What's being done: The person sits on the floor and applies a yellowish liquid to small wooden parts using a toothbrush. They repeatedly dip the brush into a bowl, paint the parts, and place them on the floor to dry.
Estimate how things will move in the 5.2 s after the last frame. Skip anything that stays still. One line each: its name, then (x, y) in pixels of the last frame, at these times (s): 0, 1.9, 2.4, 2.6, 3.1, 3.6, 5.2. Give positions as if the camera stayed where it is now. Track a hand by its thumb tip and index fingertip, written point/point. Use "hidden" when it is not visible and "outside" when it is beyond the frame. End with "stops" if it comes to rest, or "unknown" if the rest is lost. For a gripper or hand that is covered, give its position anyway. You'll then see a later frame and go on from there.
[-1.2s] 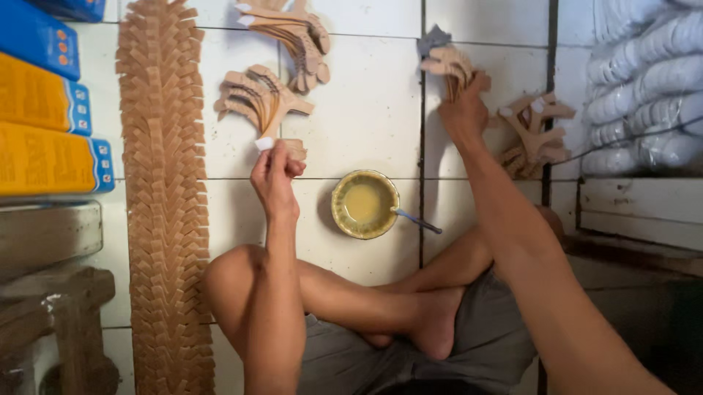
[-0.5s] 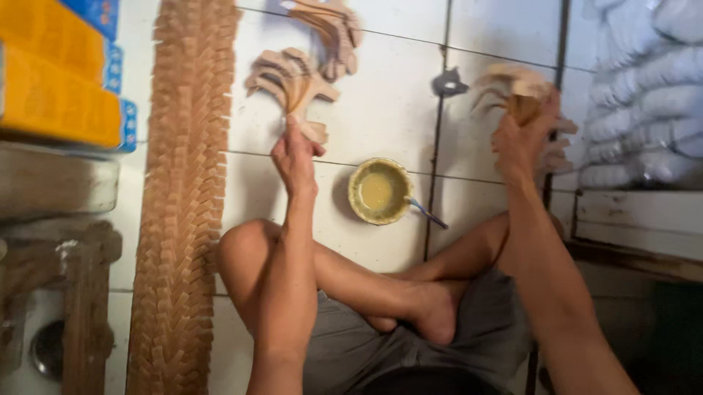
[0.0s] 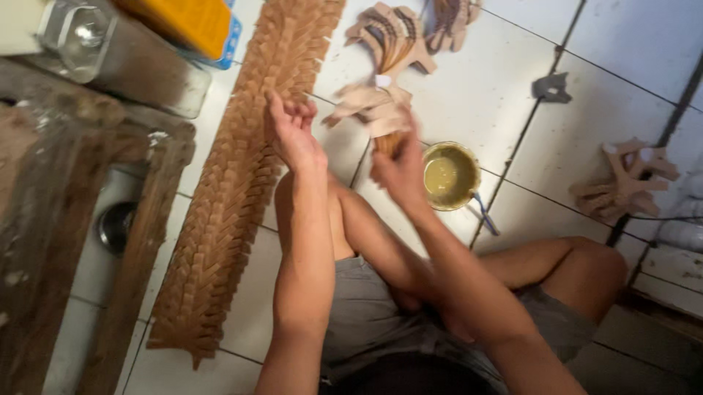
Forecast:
stack of tan sandal straps: (376, 112) (381, 143) stops
stack of tan sandal straps: (626, 181) (626, 181) (670, 174) (647, 164) (519, 236) (423, 324) (368, 283)
left hand: (272, 93)/(288, 104) (332, 99)/(339, 114) (345, 90)/(353, 103) (354, 91)/(358, 109) (440, 246)/(446, 247) (409, 280)/(423, 273) (350, 291)/(336, 243)
right hand: (384, 162)/(406, 120) (631, 43)/(659, 28) (602, 167)/(664, 143) (600, 161)/(649, 136) (537, 229)/(546, 219) (420, 327)/(412, 348) unknown

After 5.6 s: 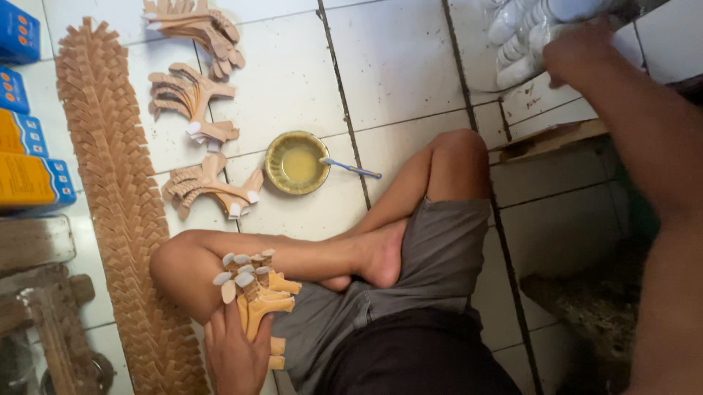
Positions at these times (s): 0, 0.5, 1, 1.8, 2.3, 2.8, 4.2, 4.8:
stack of tan sandal straps: (259, 298) (257, 298) (259, 294) (273, 289) (273, 289) (273, 289) (224, 320) (225, 327)
blue toothbrush: (351, 168) (351, 168) (351, 168) (351, 168) (342, 160) (343, 162) (303, 113) (359, 124)
left hand: (271, 316)/(231, 289) (267, 318)/(234, 289) (275, 318)/(234, 288) (328, 214)/(335, 225) (304, 197)/(303, 192) (298, 188)/(294, 186) (260, 330)/(229, 328) (245, 344)/(231, 342)
right hand: (557, 73)/(555, 68) (585, 19)/(599, 9) (529, 14)/outside (355, 160)/(358, 137) (345, 190)/(343, 158) (350, 170)/(347, 162) (304, 110)/(296, 115) (358, 125)/(351, 127)

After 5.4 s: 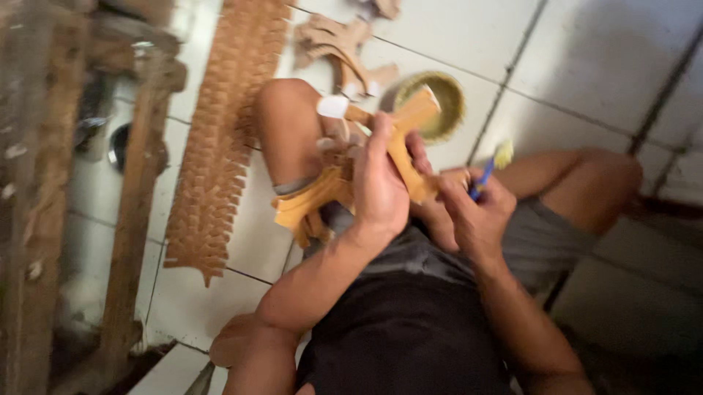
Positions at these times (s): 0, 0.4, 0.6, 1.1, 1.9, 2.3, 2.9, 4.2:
blue toothbrush: (488, 172) (486, 173) (488, 161) (447, 119) (627, 140) (490, 161) (485, 169) (488, 156)
pair of tan white-tipped sandal straps: (402, 143) (397, 152) (395, 154) (355, 191) (398, 197) (412, 199) (411, 210) (423, 195)
left hand: (374, 119)/(410, 128) (371, 114)/(395, 122) (370, 127)/(388, 123) (347, 189)/(345, 158) (400, 179)/(400, 147) (426, 186)/(439, 146) (427, 196)/(443, 162) (429, 180)/(428, 137)
right hand: (445, 179)/(447, 181) (447, 181)/(452, 167) (450, 174)/(452, 166) (461, 132)/(458, 122) (618, 174)/(618, 156) (506, 181)/(510, 159) (515, 180)/(514, 160) (515, 174)/(516, 155)

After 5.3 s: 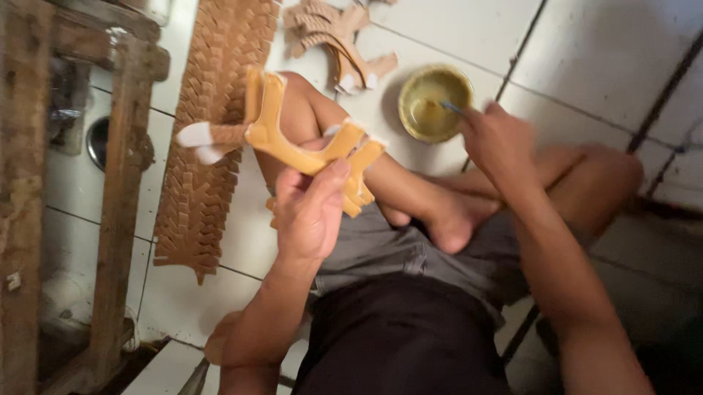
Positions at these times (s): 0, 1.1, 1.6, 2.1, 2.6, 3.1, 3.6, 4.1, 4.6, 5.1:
blue toothbrush: (450, 108) (497, 174) (508, 183) (538, 169) (649, 136) (659, 159) (646, 154) (634, 150) (648, 144) (648, 135)
pair of tan white-tipped sandal straps: (294, 151) (404, 151) (391, 155) (389, 153) (420, 118) (653, 67) outside (698, 51) stops
left hand: (339, 168)/(341, 142) (449, 196)/(460, 163) (441, 177)/(444, 139) (438, 175)/(439, 138) (452, 153)/(458, 131) (627, 107)/(636, 72) (678, 90)/(693, 64) (688, 64)/(675, 60) (621, 76)/(628, 64) (365, 169)/(361, 168)
right hand: (466, 122)/(465, 118) (524, 187)/(528, 166) (533, 201)/(533, 185) (542, 192)/(545, 174) (643, 155)/(642, 140) (639, 182)/(645, 166) (635, 173)/(637, 159) (628, 169)/(633, 157) (640, 167)/(646, 153) (627, 161)/(625, 155)

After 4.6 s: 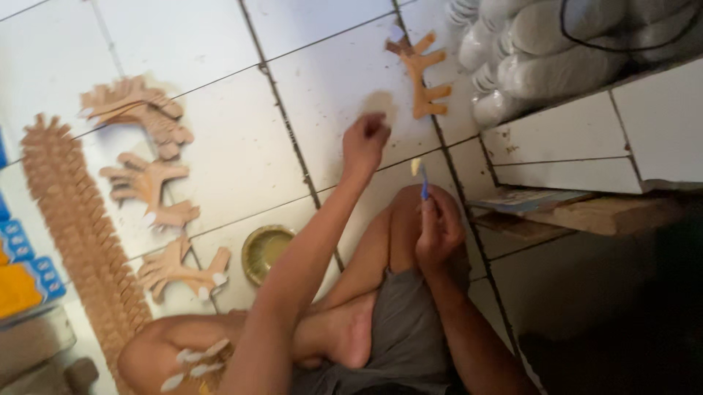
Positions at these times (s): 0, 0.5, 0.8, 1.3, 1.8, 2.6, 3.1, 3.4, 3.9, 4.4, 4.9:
stack of tan sandal straps: (202, 368) (202, 368) (227, 390) outside outside stops
blue toothbrush: (423, 181) (435, 156) (411, 156) (329, 227) (324, 228) (317, 297) (278, 250) (296, 240) (333, 281) (277, 318) (322, 275)
pair of tan white-tipped sandal straps: hidden hidden hidden hidden outside (234, 345) outside outside (250, 382) outside outside
left hand: (384, 129)/(382, 118) outside outside outside outside (182, 370)/(199, 348) outside outside (238, 369)/(231, 340) (233, 389)/(226, 361) (224, 388)/(216, 355)
right hand: (432, 202)/(429, 188) (440, 183)/(438, 177) (418, 182)/(412, 168) (348, 237)/(340, 224) (340, 248)/(330, 238) (305, 318)/(304, 304) (289, 254)/(286, 244) (312, 246)/(311, 238) (354, 291)/(337, 285) (301, 326)/(286, 319) (321, 301)/(309, 285)

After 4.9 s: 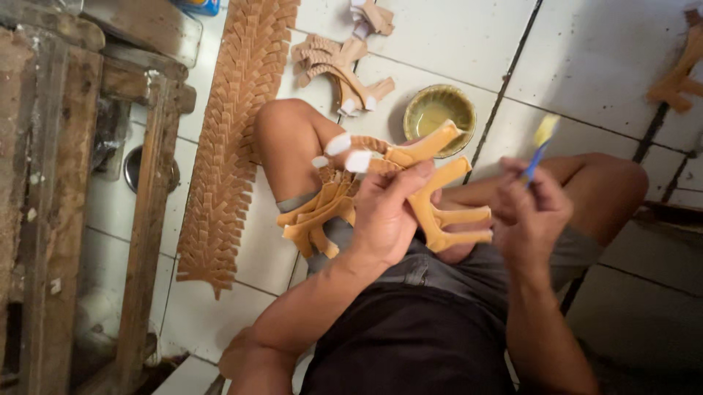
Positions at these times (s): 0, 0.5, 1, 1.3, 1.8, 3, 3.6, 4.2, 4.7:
blue toothbrush: (536, 157) (516, 157) (487, 177) (555, 143) (500, 181) (501, 182) (536, 163) (518, 178) (614, 153)
pair of tan white-tipped sandal straps: (420, 192) (413, 174) (412, 184) (409, 177) (408, 165) (391, 151) (375, 153) (378, 157) (380, 151)
left hand: (425, 177)/(429, 148) (421, 176)/(427, 157) (422, 181)/(429, 164) (409, 164)/(417, 145) (449, 204)/(452, 184) (433, 195)/(445, 164) (420, 190)/(433, 158) (423, 190)/(435, 159) (418, 183)/(428, 154)
right hand: (509, 180)/(507, 159) (510, 180)/(505, 159) (504, 192)/(503, 172) (533, 176)/(525, 157) (472, 189)/(479, 176) (519, 199)/(520, 183) (541, 190)/(540, 173) (533, 201)/(533, 184) (615, 176)/(606, 164)

